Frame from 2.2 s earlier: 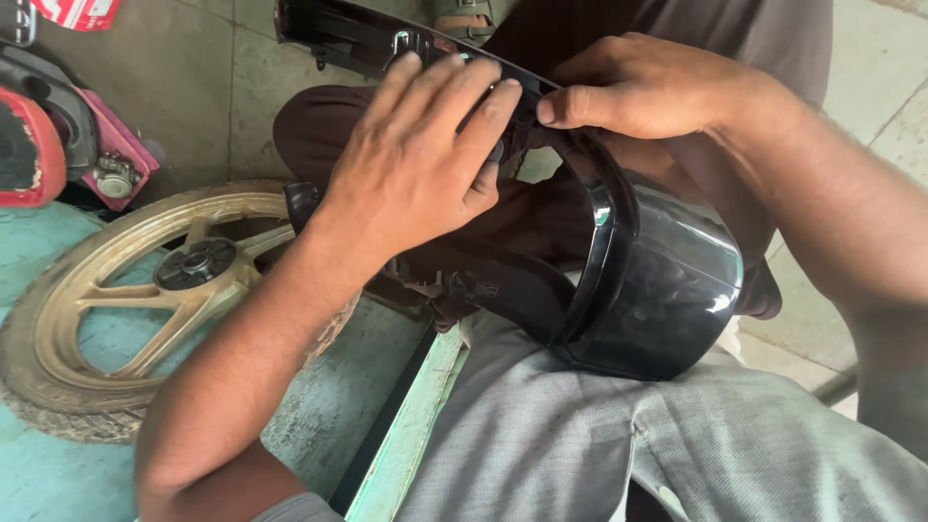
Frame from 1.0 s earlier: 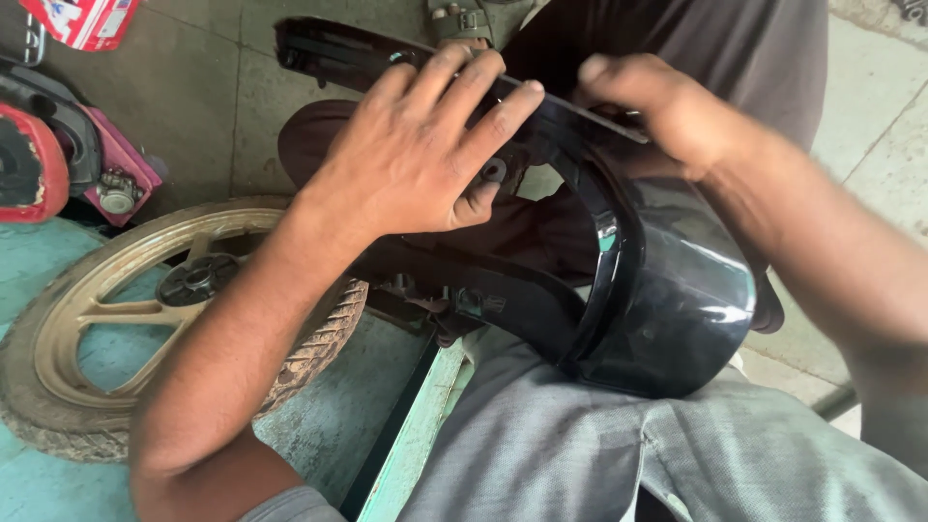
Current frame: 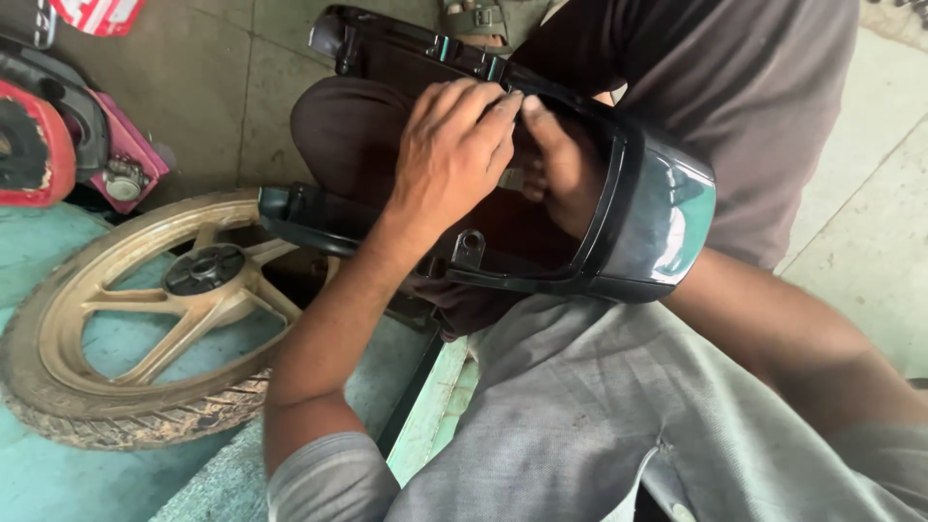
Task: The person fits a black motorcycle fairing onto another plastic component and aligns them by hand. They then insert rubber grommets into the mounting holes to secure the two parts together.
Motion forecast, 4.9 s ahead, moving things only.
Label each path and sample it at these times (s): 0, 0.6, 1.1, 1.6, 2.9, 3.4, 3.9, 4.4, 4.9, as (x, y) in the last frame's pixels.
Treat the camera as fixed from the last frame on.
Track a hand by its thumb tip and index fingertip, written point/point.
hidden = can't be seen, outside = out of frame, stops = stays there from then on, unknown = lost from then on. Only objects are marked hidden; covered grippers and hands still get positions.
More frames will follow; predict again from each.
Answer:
black motorcycle tail fairing: (602, 128) (598, 143) (586, 151) (590, 152) (579, 134) (573, 131) (569, 123) (552, 108) (556, 93)
black rubber grommet: hidden hidden hidden hidden (490, 152) (493, 152) (490, 149) (485, 139) (485, 133)
left hand: (511, 127)/(515, 92) (503, 141)/(510, 93) (477, 153)/(508, 76) (482, 150)/(511, 77) (486, 170)/(482, 90) (489, 175)/(476, 90) (484, 168)/(473, 81) (479, 137)/(476, 153) (480, 122)/(478, 132)
right hand: (531, 100)/(529, 133) (525, 124)/(519, 156) (502, 127)/(505, 168) (505, 135)/(506, 176) (509, 174)/(496, 187) (511, 169)/(497, 178) (503, 168)/(504, 180) (508, 176)/(497, 174) (510, 168)/(499, 173)

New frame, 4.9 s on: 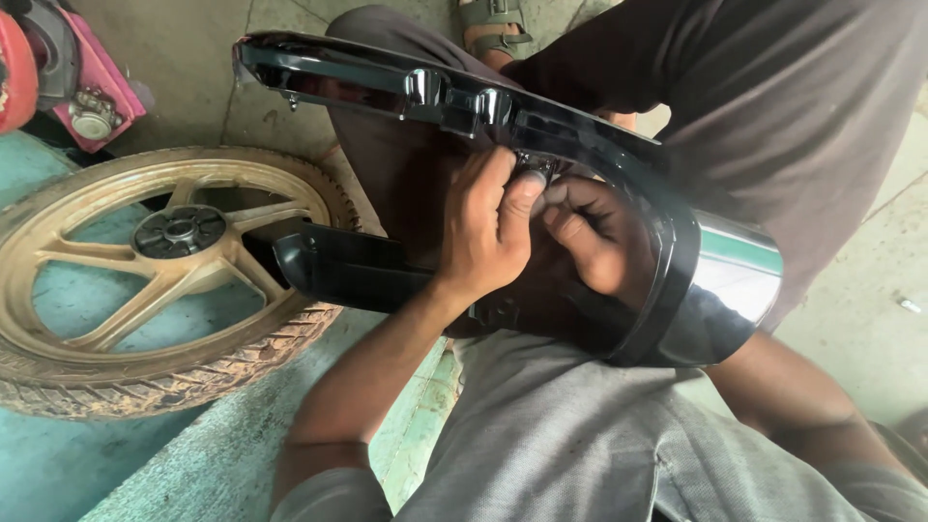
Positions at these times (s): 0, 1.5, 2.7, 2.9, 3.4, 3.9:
black motorcycle tail fairing: (616, 160) (608, 140) (581, 164) stops
black rubber grommet: (534, 180) (549, 167) (529, 214) (522, 215) (535, 199) (528, 202)
left hand: (538, 176)/(529, 180) (533, 172)/(553, 183) (515, 195)/(557, 187) (509, 194)/(548, 205) (524, 192)/(543, 202) (511, 188)/(536, 214)
right hand: (548, 217)/(534, 217) (859, 118)/(779, 125) (684, 226)/(691, 190) (682, 230)/(688, 194) (672, 214)/(686, 189) (664, 216)/(680, 186)

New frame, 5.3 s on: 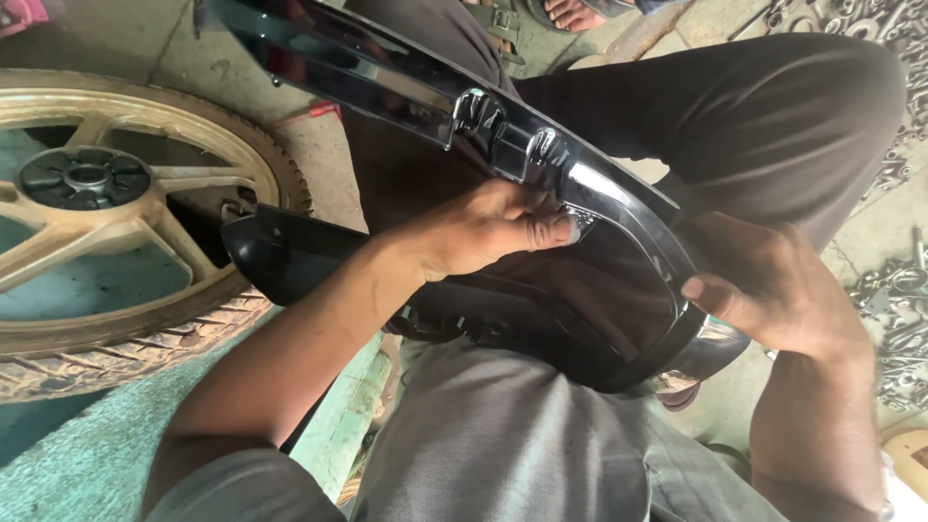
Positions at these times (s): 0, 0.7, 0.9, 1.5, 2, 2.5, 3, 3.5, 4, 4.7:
black motorcycle tail fairing: (631, 207) (626, 210) (627, 208) (635, 204) (627, 193) (638, 199) (643, 204) (638, 203) (611, 184) (596, 162)
black rubber grommet: (571, 232) (570, 234) (567, 231) (574, 227) (566, 215) (582, 203) stops
left hand: (569, 234)/(564, 237) (557, 227)/(555, 252) (545, 238)/(548, 245) (560, 241)/(576, 218) (550, 225)/(563, 212) (517, 238)/(523, 208) (483, 220)/(561, 214) (496, 229)/(584, 223) (544, 231)/(547, 207) (582, 243)/(602, 190)
right hand: (687, 284)/(683, 248) (686, 283)/(684, 243) (685, 278)/(687, 248) (689, 277)/(681, 241) (698, 242)/(692, 237) (750, 274)/(736, 250) (562, 318)/(524, 276) (541, 316)/(544, 290) (616, 236)/(639, 226) (598, 223)/(604, 201)

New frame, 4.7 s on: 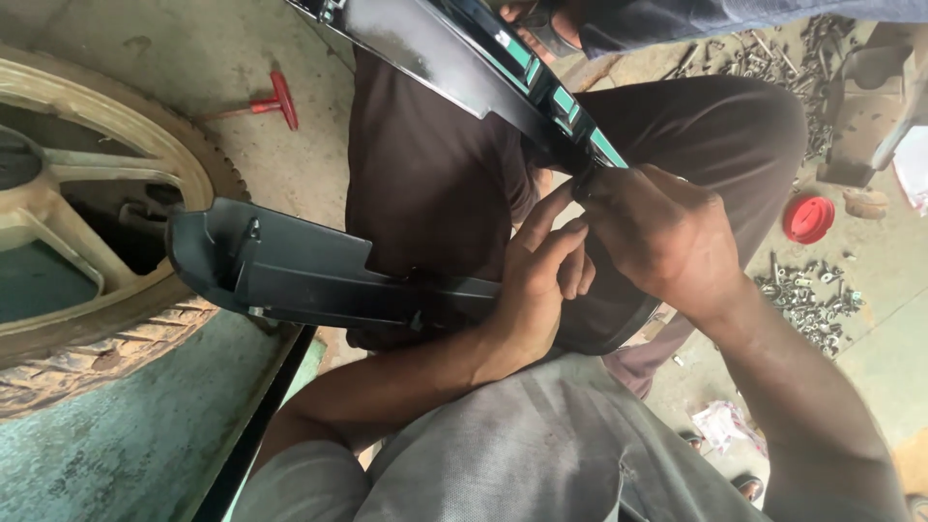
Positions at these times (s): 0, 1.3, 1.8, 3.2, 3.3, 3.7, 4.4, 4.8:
black motorcycle tail fairing: (597, 148) (581, 141) (660, 184) stops
black rubber grommet: (581, 188) (570, 174) (600, 182) stops
flanged metal sleeve: hidden (575, 178) (600, 182) stops
black rubber grommet: hidden hidden (554, 260) (635, 238) (633, 238) (633, 227) hidden hidden
left hand: (579, 227)/(590, 183) (584, 244)/(555, 166) (495, 219)/(572, 190) (624, 248)/(639, 230) (627, 249)/(637, 230) (633, 240)/(631, 224) (645, 243)/(645, 237) (656, 248)/(651, 241)
right hand: (596, 207)/(604, 184) (581, 184)/(597, 112) (574, 291)/(581, 261) (639, 240)/(628, 223) (637, 236)/(625, 223) (633, 231)/(627, 221) (629, 218)/(626, 211) (652, 213)/(640, 206)

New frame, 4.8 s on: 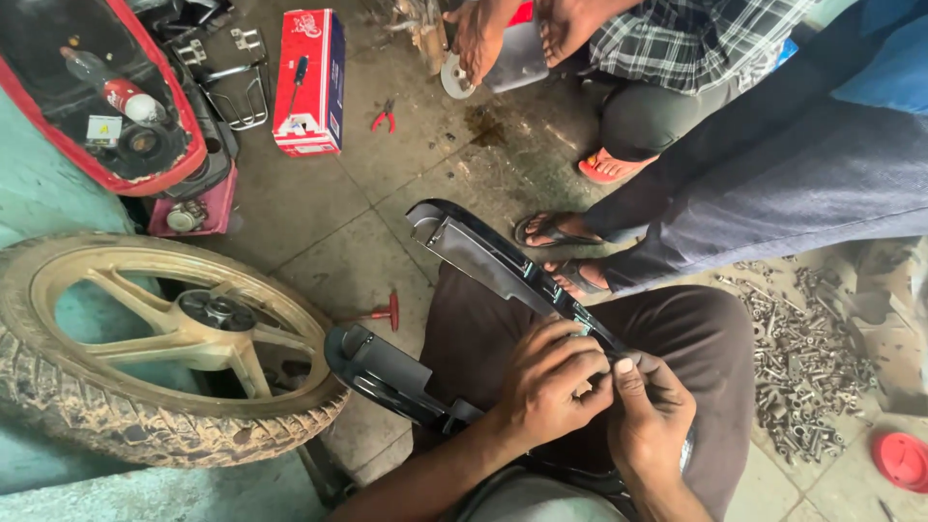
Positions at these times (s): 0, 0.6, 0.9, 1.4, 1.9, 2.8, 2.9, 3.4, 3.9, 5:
black rubber grommet: hidden (601, 362) (617, 363) (614, 357) (604, 366) (594, 372) (594, 372) (591, 369) (595, 371) (600, 410)
left hand: (612, 372)/(601, 362) (595, 366)/(587, 354) (605, 369)/(601, 347) (596, 364)/(599, 344) (598, 368)/(591, 351) (587, 372)/(590, 361) (586, 370)/(589, 359) (584, 368)/(581, 360) (576, 372)/(584, 365) (592, 410)/(586, 388)
right hand: (628, 365)/(620, 361) (611, 372)/(610, 366) (617, 381)/(621, 367) (615, 369)/(618, 361) (616, 375)/(614, 369) (597, 380)/(601, 368) (596, 379)/(597, 365) (601, 375)/(592, 355) (607, 384)/(597, 381) (604, 424)/(604, 402)

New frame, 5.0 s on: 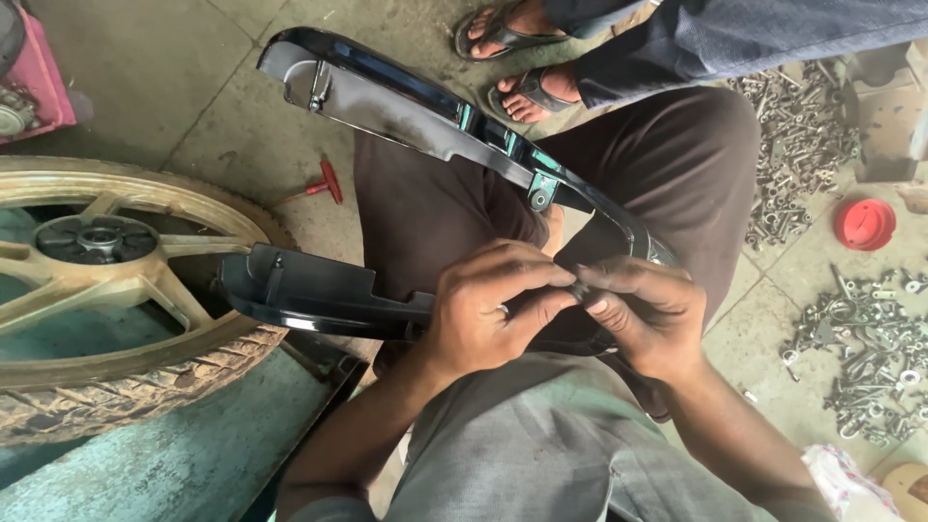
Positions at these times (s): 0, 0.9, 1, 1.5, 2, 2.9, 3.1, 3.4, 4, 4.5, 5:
black rubber grommet: (580, 290) (590, 301) (592, 302) (578, 298) (593, 341) (444, 265) (488, 289) (542, 304) hidden hidden (505, 331)
left hand: (571, 297)/(562, 273) (585, 321)/(574, 290) (585, 319)/(577, 291) (573, 306)/(563, 284) (595, 344)/(576, 326) (452, 280)/(433, 245) (490, 300)/(480, 260) (525, 314)/(521, 272) (382, 339)/(413, 353) (501, 367)/(488, 317) (501, 352)/(496, 316)
right hand: (586, 301)/(583, 274) (607, 302)/(601, 286) (610, 304)/(603, 291) (587, 295)/(583, 289) (617, 303)/(579, 312) (768, 371)/(753, 359) (784, 319)/(762, 321) (548, 315)/(530, 290) (578, 327)/(557, 288) (513, 344)/(512, 320) (521, 336)/(516, 325)

